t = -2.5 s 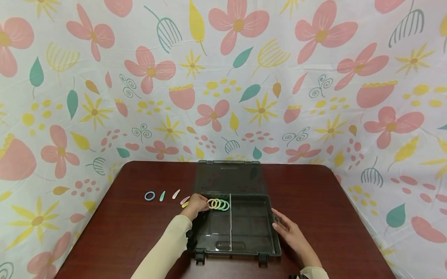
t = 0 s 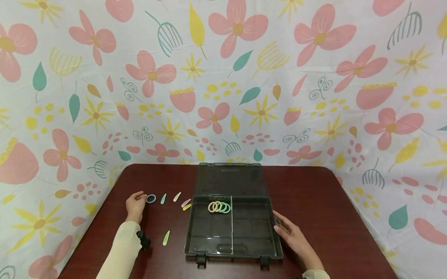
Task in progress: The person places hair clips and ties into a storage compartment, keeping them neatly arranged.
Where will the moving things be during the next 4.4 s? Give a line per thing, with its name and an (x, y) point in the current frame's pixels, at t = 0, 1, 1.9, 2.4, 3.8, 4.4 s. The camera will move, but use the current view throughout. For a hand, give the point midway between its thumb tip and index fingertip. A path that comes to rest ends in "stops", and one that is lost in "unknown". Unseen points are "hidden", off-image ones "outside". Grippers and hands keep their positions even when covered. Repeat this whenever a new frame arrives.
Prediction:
blue hair tie: (151, 198) (153, 200) (162, 195) (178, 191) (207, 200) (210, 203)
left hand: (151, 194) (156, 200) (166, 194) (181, 189) (211, 198) (214, 200)

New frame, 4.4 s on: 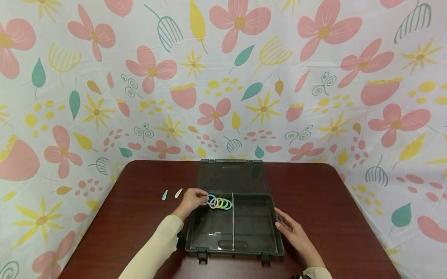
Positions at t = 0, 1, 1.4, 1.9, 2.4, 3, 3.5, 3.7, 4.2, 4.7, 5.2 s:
lime green hair clip: (168, 234) (168, 234) (168, 234) (168, 234) (168, 234) (168, 234) (168, 234) (168, 234) (167, 234) (168, 232) (171, 214)
left hand: (215, 197) (214, 199) (213, 198) (208, 195) (195, 194) (183, 204) (176, 220) (175, 226) (176, 232) (176, 230) (178, 212)

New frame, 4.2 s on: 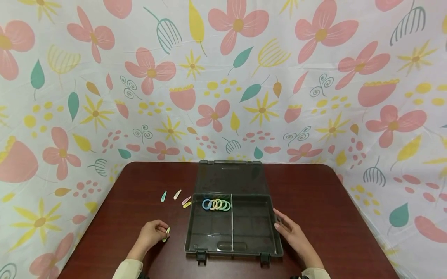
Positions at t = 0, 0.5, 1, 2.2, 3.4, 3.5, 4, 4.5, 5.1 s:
lime green hair clip: (166, 235) (167, 234) (170, 215) (216, 191) (256, 191) (259, 193) (264, 197) (267, 205) (268, 206)
left hand: (175, 233) (175, 231) (177, 213) (224, 189) (263, 190) (266, 192) (272, 197) (275, 204) (274, 207)

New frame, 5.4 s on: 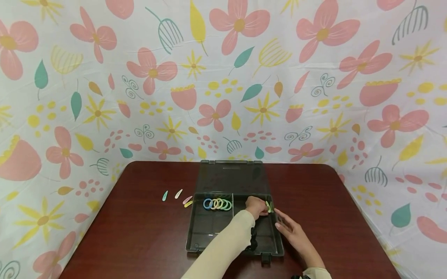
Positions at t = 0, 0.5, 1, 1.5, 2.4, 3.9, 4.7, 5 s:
left hand: (275, 206) (275, 207) (274, 206) (271, 199) (234, 184) (195, 201) stops

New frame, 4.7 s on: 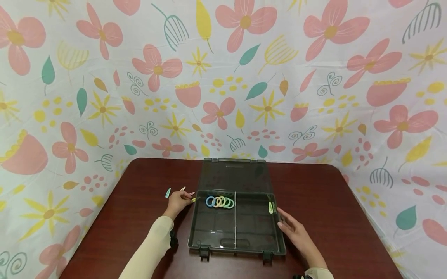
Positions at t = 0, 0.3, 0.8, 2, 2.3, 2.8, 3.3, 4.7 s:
yellow hair clip: (193, 201) (193, 199) (190, 196) (224, 182) (239, 183) (257, 187) (267, 196) (267, 206)
left hand: (198, 201) (199, 201) (197, 197) (231, 182) (246, 185) (264, 188) (273, 196) (274, 207)

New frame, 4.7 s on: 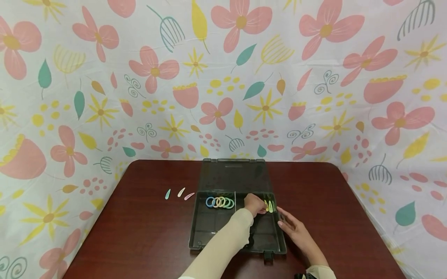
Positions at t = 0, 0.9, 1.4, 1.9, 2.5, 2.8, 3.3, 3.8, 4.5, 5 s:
left hand: (273, 206) (273, 208) (273, 206) (272, 199) (253, 185) (234, 179) (206, 177) (197, 188) (197, 195) (197, 196)

